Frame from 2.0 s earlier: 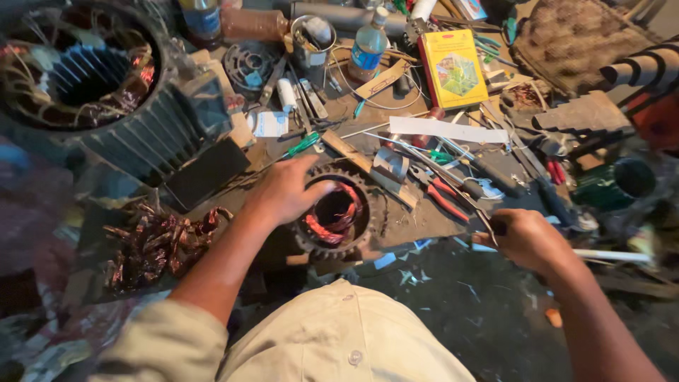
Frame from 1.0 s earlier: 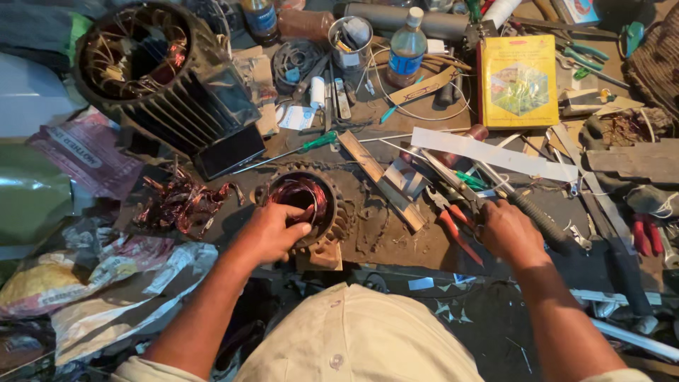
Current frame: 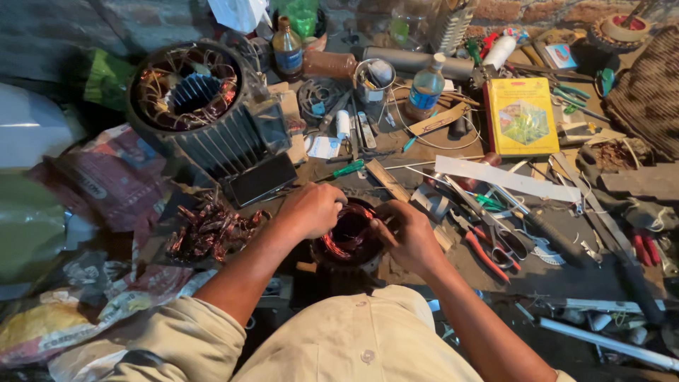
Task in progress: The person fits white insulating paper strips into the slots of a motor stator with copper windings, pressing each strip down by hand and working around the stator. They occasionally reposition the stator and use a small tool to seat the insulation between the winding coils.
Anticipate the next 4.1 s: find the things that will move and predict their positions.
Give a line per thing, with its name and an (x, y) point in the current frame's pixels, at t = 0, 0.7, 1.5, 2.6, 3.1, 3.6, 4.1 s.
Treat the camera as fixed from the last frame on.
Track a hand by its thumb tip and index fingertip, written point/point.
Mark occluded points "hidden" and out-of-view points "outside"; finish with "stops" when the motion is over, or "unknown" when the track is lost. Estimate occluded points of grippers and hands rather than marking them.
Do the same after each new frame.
small motor stator with copper windings: (349, 233) (348, 234) (346, 239) (346, 239) (352, 242) (352, 247) (356, 242)
left hand: (337, 208)/(342, 203) (343, 204)/(337, 202) (353, 210)/(340, 206) (352, 204)/(345, 201) (354, 220)/(354, 204) (346, 232)/(336, 215) (352, 233)/(340, 213)
right hand: (373, 223)/(378, 216) (377, 225)/(378, 219) (361, 213)/(375, 206) (362, 218)/(355, 208) (359, 231)/(367, 211) (358, 232)/(372, 221) (360, 232)/(366, 221)

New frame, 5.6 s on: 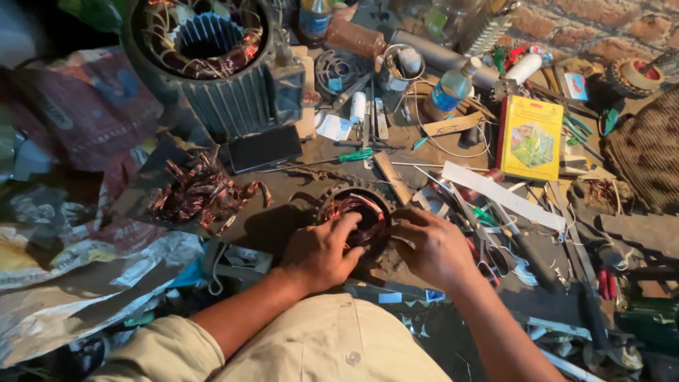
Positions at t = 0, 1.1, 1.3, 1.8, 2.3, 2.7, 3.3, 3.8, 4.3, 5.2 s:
left hand: (357, 252)/(354, 220) (373, 293)/(350, 242) (372, 285)/(352, 238) (373, 273)/(353, 227) (370, 291)/(357, 229) (350, 282)/(354, 235) (344, 188)/(339, 188) (333, 192)/(327, 191) (335, 187)/(330, 189) (337, 185)/(331, 185)
right hand: (393, 242)/(390, 229) (387, 253)/(362, 213) (454, 158)/(396, 76) (352, 149)/(350, 127) (394, 153)/(399, 138) (325, 135)/(336, 105) (402, 213)/(405, 202) (435, 263)/(432, 257) (419, 268)/(417, 262) (413, 278)/(412, 275)

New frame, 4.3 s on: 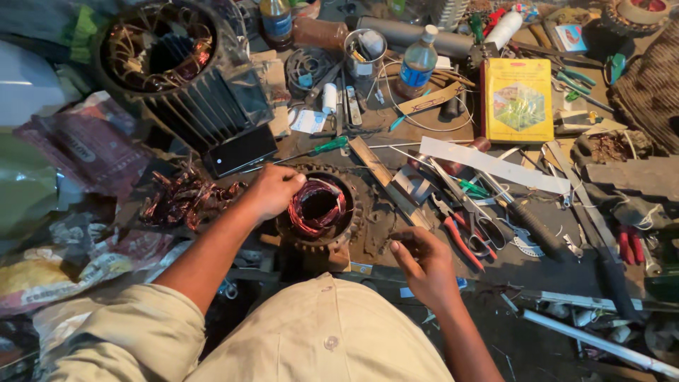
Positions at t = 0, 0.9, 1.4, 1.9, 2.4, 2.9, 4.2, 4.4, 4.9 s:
grey-white insulating paper piece: (413, 185) (413, 185) (413, 185) (413, 185) (413, 185) (413, 185) (402, 208) (410, 225) (396, 226)
left hand: (305, 176)/(303, 179) (307, 174)/(304, 176) (301, 181)/(296, 187) (293, 190)/(301, 183) (301, 188)/(301, 173) (288, 183)/(283, 162) (409, 215)/(409, 222) (409, 234)/(412, 233) (380, 212)/(386, 240)
right hand: (394, 246)/(393, 241) (387, 256)/(388, 253) (384, 255)/(385, 252) (394, 254)/(395, 251) (400, 253)/(400, 249) (416, 248)/(420, 243) (443, 233)/(456, 210) (459, 220)/(474, 191) (446, 251)/(432, 236)

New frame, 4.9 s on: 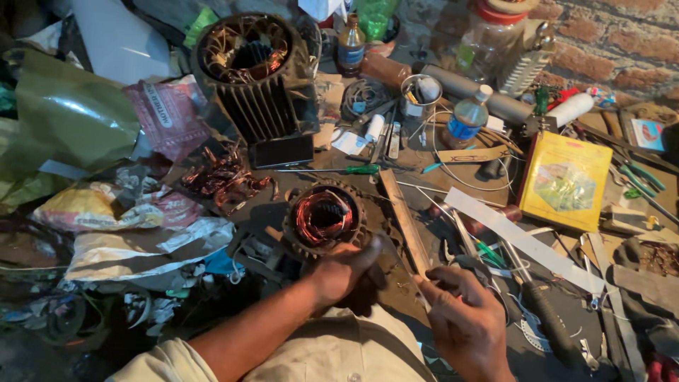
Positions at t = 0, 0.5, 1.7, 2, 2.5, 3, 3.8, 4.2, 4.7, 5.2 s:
scissors with red and black handles: (477, 265) (477, 265) (477, 265) (475, 265) (467, 265) (431, 244) (430, 239) (430, 241) (427, 250) (443, 249)
grey-white insulating paper piece: (397, 263) (424, 296) (390, 243) (391, 231) (406, 149) (437, 175) (436, 175) (436, 176) (420, 186) (431, 198)
left hand: (379, 241)/(378, 270) (410, 279)/(417, 278) (376, 239)/(384, 234) (376, 230)/(387, 225) (387, 148)/(392, 145) (419, 171)/(423, 167) (418, 171)/(420, 169) (419, 170)/(423, 169) (418, 170)/(421, 171) (434, 184)/(432, 186)
right hand: (429, 299)/(418, 278) (467, 302)/(483, 259) (488, 297)/(497, 291) (477, 303)/(484, 291) (462, 305)/(456, 290) (422, 300)/(424, 267) (418, 295)/(412, 283) (413, 298)/(409, 286) (409, 304)/(411, 301) (426, 292)/(426, 292)

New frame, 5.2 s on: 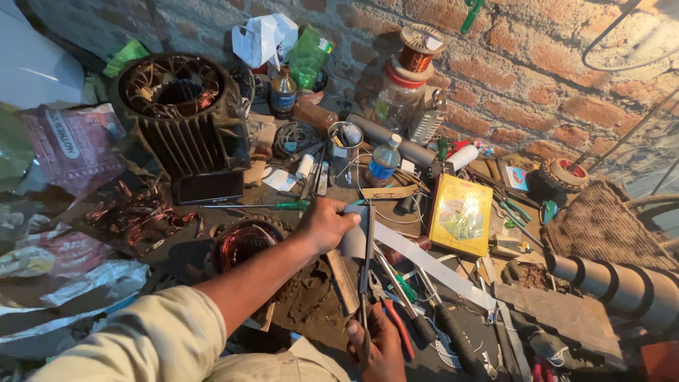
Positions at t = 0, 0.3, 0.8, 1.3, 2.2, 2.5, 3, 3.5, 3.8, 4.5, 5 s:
small motor stator with copper windings: (248, 253) (248, 253) (248, 253) (248, 253) (248, 253) (248, 253) (253, 244) (259, 243) stops
scissors with red and black handles: (365, 278) (371, 283) (390, 285) (390, 304) stops
grey-white insulating paper piece: (355, 231) (343, 233) (209, 265) (264, 312) (245, 286) (244, 281) (227, 275) (219, 283) (218, 276) stops
left hand: (356, 218)/(355, 219) (348, 217)/(345, 221) (205, 261)/(212, 255) (250, 320)/(254, 306) (228, 293)/(241, 281) (222, 284)/(234, 273) (220, 283)/(215, 279) (212, 269)/(208, 284) (216, 261)/(209, 278) (222, 259)/(211, 278) (217, 263)/(211, 276)
right hand: (351, 321)/(351, 321) (360, 321)/(359, 317) (392, 329)/(403, 325) (301, 334)/(300, 302) (264, 294)/(254, 283) (251, 295)/(255, 274) (246, 289)/(244, 270) (242, 294)/(237, 272) (239, 290)/(235, 268) (238, 295)/(238, 278) (240, 293)/(239, 266)

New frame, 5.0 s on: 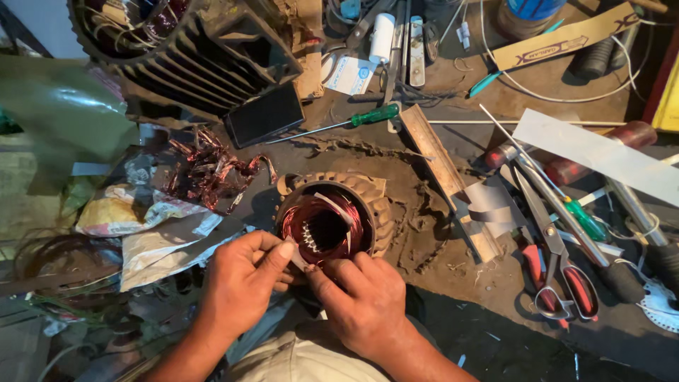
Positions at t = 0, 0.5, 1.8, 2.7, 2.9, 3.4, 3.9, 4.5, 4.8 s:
small motor stator with copper windings: (328, 225) (328, 224) (330, 222) (326, 231) (326, 231) (322, 229) (325, 233) (340, 225) (343, 224)
grey-white insulating paper piece: (298, 259) (300, 261) (299, 255) (333, 271) (333, 266) (330, 258) (339, 244) stops
left hand: (289, 245)/(290, 255) (293, 241)/(292, 255) (280, 246)/(289, 237) (295, 286)/(299, 282) (292, 284)/(294, 283) (287, 266)/(293, 265) (281, 204)/(282, 185) (308, 156)/(343, 158) (292, 185)/(318, 166)
right hand: (322, 295)/(310, 265) (318, 296)/(315, 268) (312, 282)/(314, 267) (343, 295)/(337, 280) (347, 288)/(337, 276) (335, 284)/(327, 265) (358, 292)/(388, 262) (392, 263)/(404, 223) (431, 233)/(410, 201)

